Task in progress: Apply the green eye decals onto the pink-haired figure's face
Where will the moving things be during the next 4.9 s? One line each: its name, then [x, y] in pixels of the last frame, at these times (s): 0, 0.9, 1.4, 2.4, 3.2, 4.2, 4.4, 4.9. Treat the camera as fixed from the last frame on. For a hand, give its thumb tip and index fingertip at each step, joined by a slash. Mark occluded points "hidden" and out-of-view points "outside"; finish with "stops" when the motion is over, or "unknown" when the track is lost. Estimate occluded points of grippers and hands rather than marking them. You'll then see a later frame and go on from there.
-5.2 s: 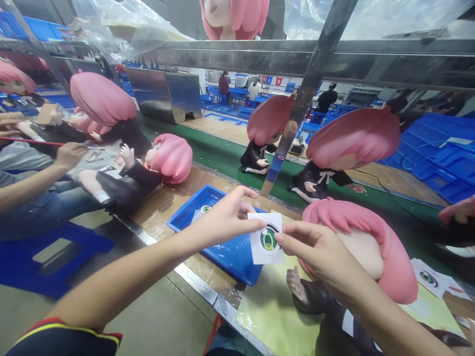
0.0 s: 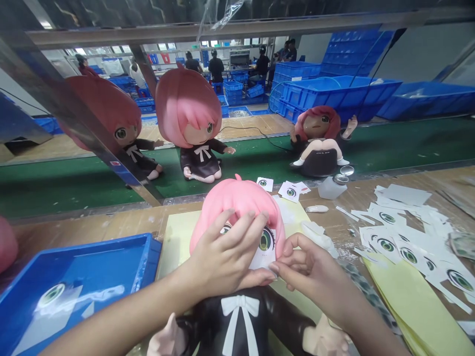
green eye decal: [264, 240] [255, 238] [255, 238] [255, 238] [231, 236] [223, 236] stops
white decal backing paper: [263, 252] [294, 214] hidden hidden hidden hidden hidden hidden
pink-haired figure in black dress: [239, 282] [239, 282] [239, 282] [223, 282] [221, 282] [222, 282] [225, 281] [234, 279]
left hand: [276, 278]/[263, 227] [228, 272]/[228, 248] [221, 271]/[220, 254] [220, 279]/[216, 229] [219, 276]/[216, 232] [229, 282]/[230, 243] [213, 275]/[212, 254] [214, 277]/[208, 264]
right hand: [269, 258]/[283, 258] [302, 212]/[310, 218] [279, 228]/[277, 208] [241, 229]/[242, 201] [243, 233]/[241, 205] [243, 231]/[242, 203] [248, 232]/[247, 204] [236, 243]/[255, 205]

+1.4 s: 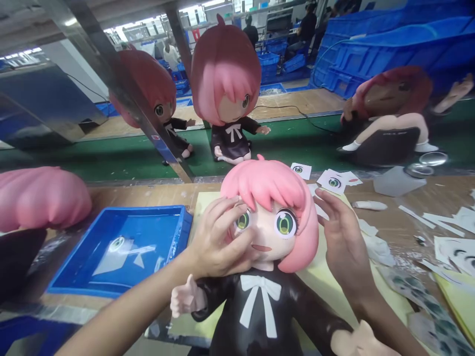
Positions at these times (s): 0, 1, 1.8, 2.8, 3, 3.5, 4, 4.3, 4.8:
green eye decal: [285, 223] [285, 223] [260, 218] [256, 216] [259, 217] [259, 217] [268, 221] [271, 221] [277, 221]
pink-haired figure in black dress: [263, 262] [250, 260] [248, 259] [248, 259] [251, 259] [259, 260] stops
left hand: [253, 251]/[253, 233] [252, 258]/[249, 208] [252, 255]/[248, 211] [263, 262]/[265, 224] [245, 253]/[245, 232] [246, 255]/[240, 241] [259, 255]/[260, 210] [260, 253]/[259, 221] [267, 270]/[274, 229]
right hand: [326, 217]/[321, 194] [277, 212]/[280, 181] [279, 216]/[280, 185] [280, 214]/[281, 183] [285, 216]/[287, 185] [270, 226]/[295, 187] [273, 223]/[293, 185] [275, 223]/[295, 186] [277, 227]/[298, 187]

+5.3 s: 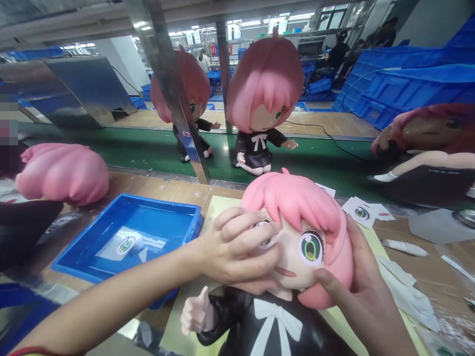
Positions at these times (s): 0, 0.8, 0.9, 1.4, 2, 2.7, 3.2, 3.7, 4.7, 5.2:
green eye decal: [311, 247] [311, 251] [311, 251] [311, 248] [314, 248] [320, 252] [319, 250] [320, 252] [319, 247] [319, 247]
left hand: [277, 286]/[275, 251] [320, 309]/[320, 263] [319, 309]/[318, 264] [327, 313]/[299, 248] [278, 281]/[290, 257] [297, 289]/[308, 256] [299, 287]/[307, 258] [298, 286]/[307, 253] [210, 273]/[234, 276] [208, 285]/[233, 317]
right hand: [314, 253]/[337, 211] [312, 255]/[341, 212] [313, 254]/[342, 211] [312, 259]/[342, 211] [320, 257]/[345, 214] [330, 280]/[327, 232] [325, 276]/[321, 226] [327, 275]/[337, 233] [339, 282]/[337, 269] [328, 283]/[324, 270]

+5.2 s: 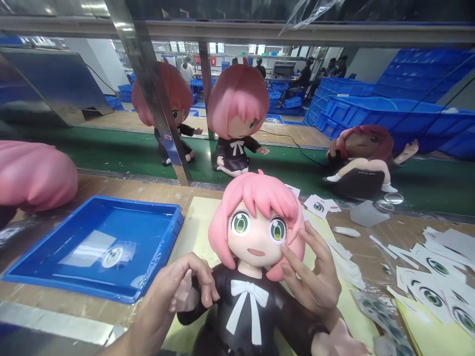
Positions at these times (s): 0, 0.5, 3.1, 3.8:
folded yellow cloth: [438, 334] [438, 334] [354, 242] [259, 283]
left hand: [186, 260]/[207, 287] [185, 261]/[208, 288] [212, 213]/[227, 225] [241, 220]/[226, 243]
right hand: [285, 258]/[281, 247] [293, 248]/[289, 221] [357, 247]/[336, 221] [285, 237]/[288, 255]

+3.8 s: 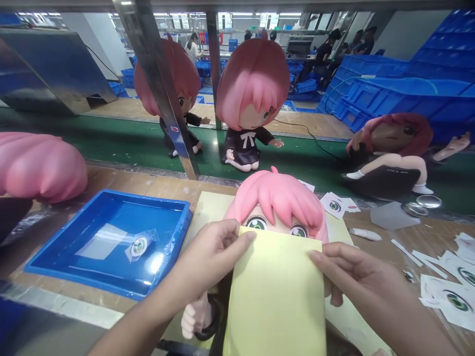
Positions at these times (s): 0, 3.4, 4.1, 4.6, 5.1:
pink-haired figure in black dress: [275, 227] [275, 227] [275, 227] [275, 227] [274, 280]
folded yellow cloth: [277, 295] [275, 279] [361, 291] [415, 299] [415, 299]
left hand: [259, 228]/[241, 250] [255, 228]/[234, 248] [197, 271]/[222, 286] [203, 270]/[220, 282] [210, 264]/[220, 283]

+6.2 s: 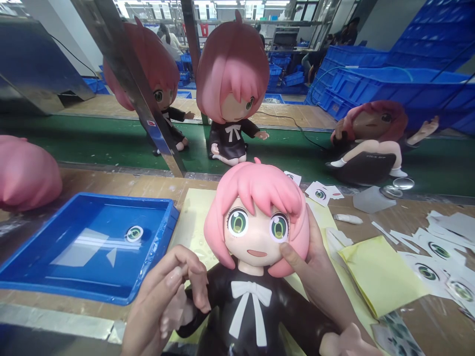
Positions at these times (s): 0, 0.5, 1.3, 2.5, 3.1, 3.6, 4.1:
folded yellow cloth: [381, 274] [381, 274] [381, 274] [381, 274] [377, 271] [347, 264] [281, 249]
left hand: [186, 261]/[198, 278] [184, 261]/[197, 279] [186, 263]/[199, 279] [184, 264]/[198, 281] [184, 266]/[196, 283] [158, 250]/[186, 271] [212, 219]/[233, 223]
right hand: [280, 236]/[297, 197] [298, 251]/[296, 223] [284, 246]/[290, 212] [280, 237]/[300, 202] [373, 249]/[441, 286] unknown

